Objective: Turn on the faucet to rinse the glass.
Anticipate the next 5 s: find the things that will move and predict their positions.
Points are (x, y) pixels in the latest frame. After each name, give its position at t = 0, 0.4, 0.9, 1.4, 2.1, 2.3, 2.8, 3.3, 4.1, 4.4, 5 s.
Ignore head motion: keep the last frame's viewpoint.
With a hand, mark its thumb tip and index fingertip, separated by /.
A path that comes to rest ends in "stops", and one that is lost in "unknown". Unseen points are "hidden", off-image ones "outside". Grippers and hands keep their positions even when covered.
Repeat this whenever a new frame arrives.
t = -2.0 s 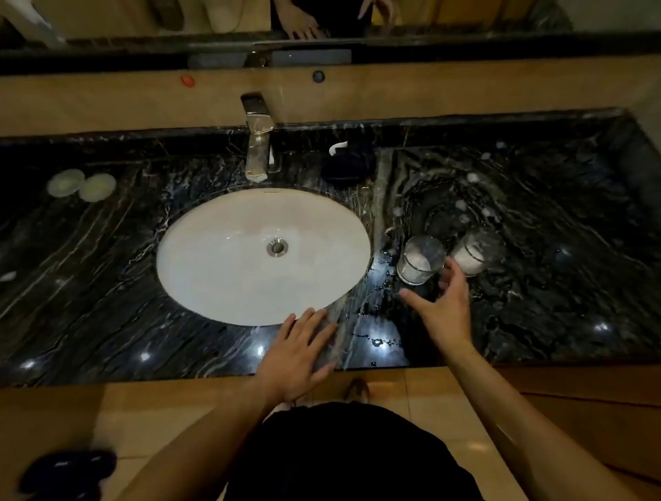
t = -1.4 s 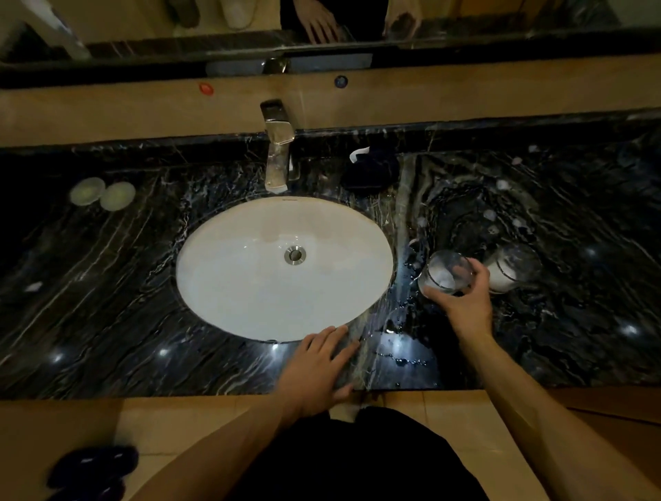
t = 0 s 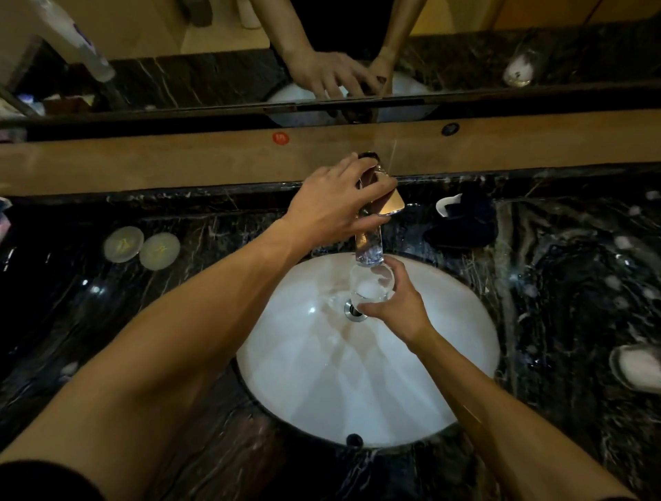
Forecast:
clear drinking glass: (372, 284) (370, 282) (370, 281) (371, 299) (362, 299) (369, 284) (368, 282) (370, 288) (357, 319) (363, 291) (370, 277)
chrome faucet lever: (382, 192) (384, 186) (381, 184) (378, 179) stops
left hand: (387, 217)/(388, 179) (386, 206)/(392, 167) (365, 205)/(362, 159) (211, 338)/(197, 314) stops
right hand: (359, 308)/(377, 260) (357, 305)/(377, 258) (356, 305)/(376, 256) (352, 310)/(379, 267) (351, 312)/(373, 270) (352, 301)/(380, 259) (349, 298)/(379, 259) (351, 295)/(382, 266) (343, 314)/(357, 302) (343, 305)/(372, 267) (350, 286)/(382, 251)

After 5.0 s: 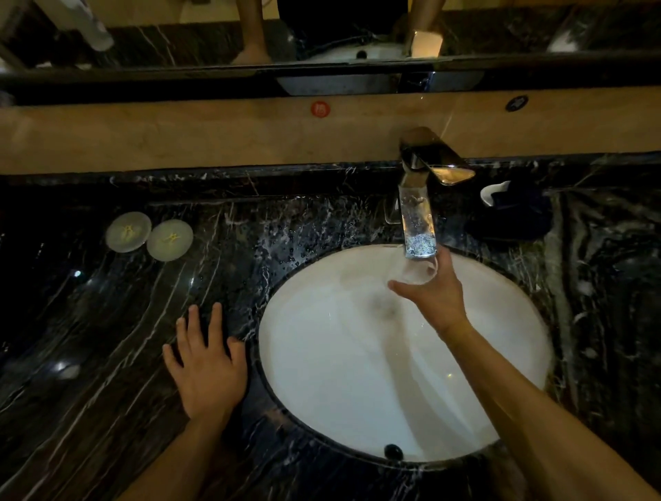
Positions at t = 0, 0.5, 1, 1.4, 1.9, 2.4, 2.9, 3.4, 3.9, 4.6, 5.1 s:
clear drinking glass: (412, 272) (411, 269) (416, 277) (412, 279) (402, 284) (399, 288) (410, 279) (400, 288) (407, 284) (385, 326) (405, 271)
right hand: (388, 281)/(422, 244) (390, 281)/(424, 242) (392, 292)/(422, 255) (391, 297)/(419, 257) (382, 298)/(415, 261) (382, 301)/(410, 261) (388, 295)/(416, 254) (389, 308)/(407, 258) (389, 304)/(414, 261) (391, 299)/(382, 324) (419, 251)/(392, 273)

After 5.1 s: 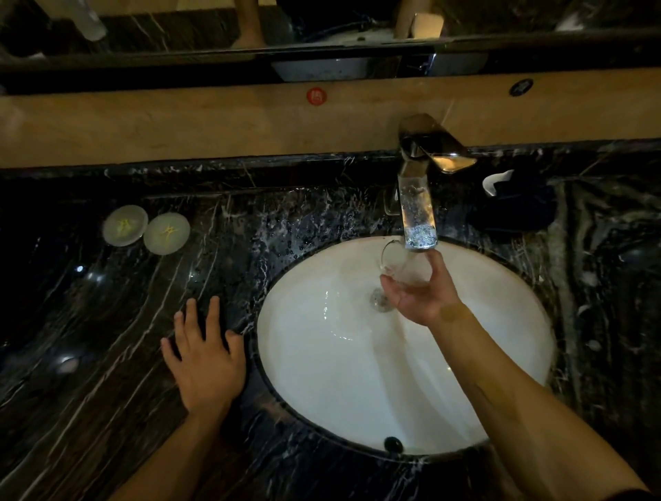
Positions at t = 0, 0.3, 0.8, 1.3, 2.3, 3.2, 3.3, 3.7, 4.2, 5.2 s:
clear drinking glass: (405, 263) (419, 273) (393, 274) (429, 272) (397, 273) (402, 288) (408, 281) (409, 275) (400, 284) (383, 286)
right hand: (419, 242)/(392, 265) (434, 254)/(398, 271) (403, 253)/(385, 262) (431, 251)/(395, 260) (407, 251)/(402, 262) (387, 304)/(409, 262) (388, 294)/(416, 257) (388, 292)/(416, 251) (383, 298)/(411, 257) (379, 282)/(390, 276)

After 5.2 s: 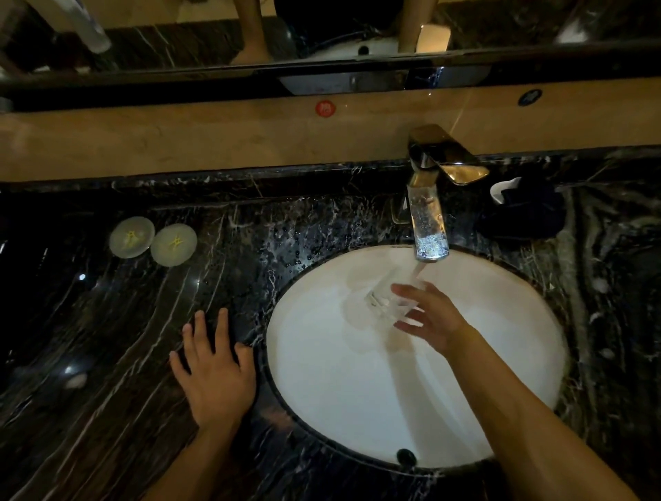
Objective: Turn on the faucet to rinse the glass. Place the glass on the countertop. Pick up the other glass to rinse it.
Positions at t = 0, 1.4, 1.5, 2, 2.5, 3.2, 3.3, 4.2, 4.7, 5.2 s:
clear drinking glass: (393, 295) (442, 333) (451, 331) (467, 342) (473, 349) (476, 358) (481, 357) outside (644, 325) (645, 338)
left hand: (238, 347)/(218, 315) (239, 348)/(219, 317) (259, 337)/(237, 302) (465, 234)/(473, 162) (432, 315)/(427, 252) (370, 452)/(360, 400) (370, 452)/(359, 399) outside/(620, 439) outside/(634, 434) outside/(639, 435)
right hand: (389, 291)/(399, 285) (433, 366)/(452, 316) (436, 362)/(463, 313) (448, 372)/(481, 325) (462, 387)/(485, 329) (501, 373)/(476, 335) (504, 371)/(480, 332) outside (652, 354)/outside outside

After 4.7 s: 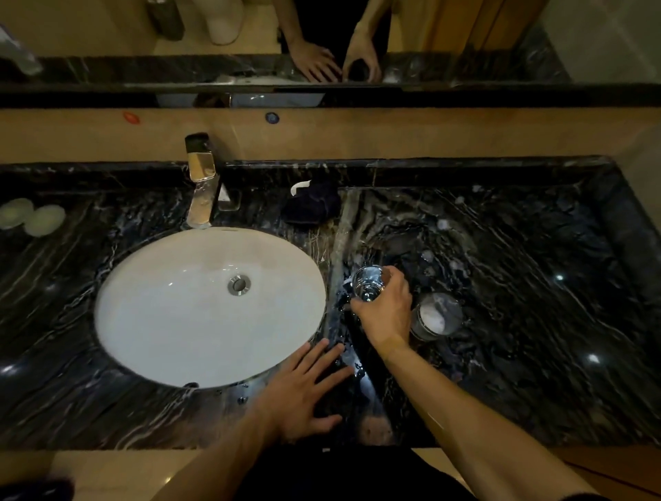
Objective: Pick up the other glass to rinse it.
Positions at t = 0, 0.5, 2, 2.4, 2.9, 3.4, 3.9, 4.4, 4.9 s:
clear drinking glass: (436, 316) (436, 316) (218, 258) (217, 244) (220, 249) (226, 266) (234, 243) (219, 243) (221, 259)
left hand: (340, 417)/(350, 365) (341, 417)/(351, 365) (189, 211)/(195, 154) (202, 182)/(209, 149) (162, 186)/(156, 153) (97, 293)/(78, 273) (97, 296)/(77, 274) (89, 291)/(76, 273) (88, 293)/(76, 273)
right hand: (351, 300)/(386, 267) (400, 364)/(422, 367) (185, 274)/(214, 240) (187, 259)/(212, 227) (191, 265)/(214, 228) (193, 274)/(226, 244) (206, 254)/(232, 222) (186, 258)/(215, 227) (188, 269)/(219, 238)

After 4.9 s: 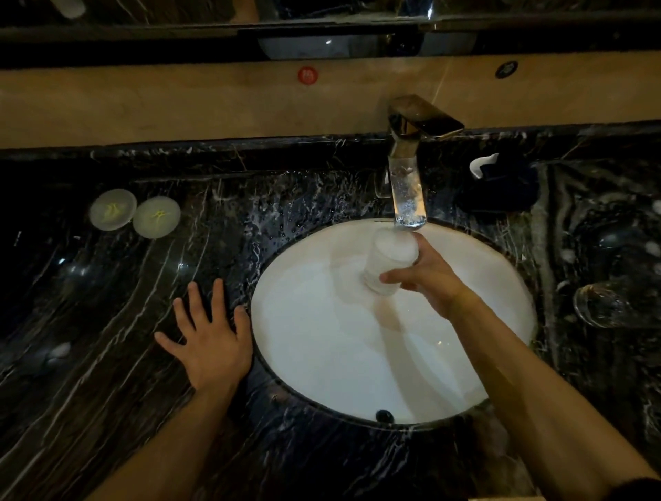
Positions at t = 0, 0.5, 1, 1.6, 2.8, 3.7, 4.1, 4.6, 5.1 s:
clear drinking glass: (390, 260) (377, 267) (397, 247) (378, 277) (395, 261) (397, 254) (401, 252) (394, 257) (393, 261)
right hand: (377, 280)/(392, 235) (381, 249)/(374, 263) (413, 226)/(373, 251) (374, 272)/(380, 258) (381, 278)/(396, 233) (378, 272)/(406, 232) (380, 271)/(408, 227) (378, 273)/(403, 232) (378, 273)/(401, 234)

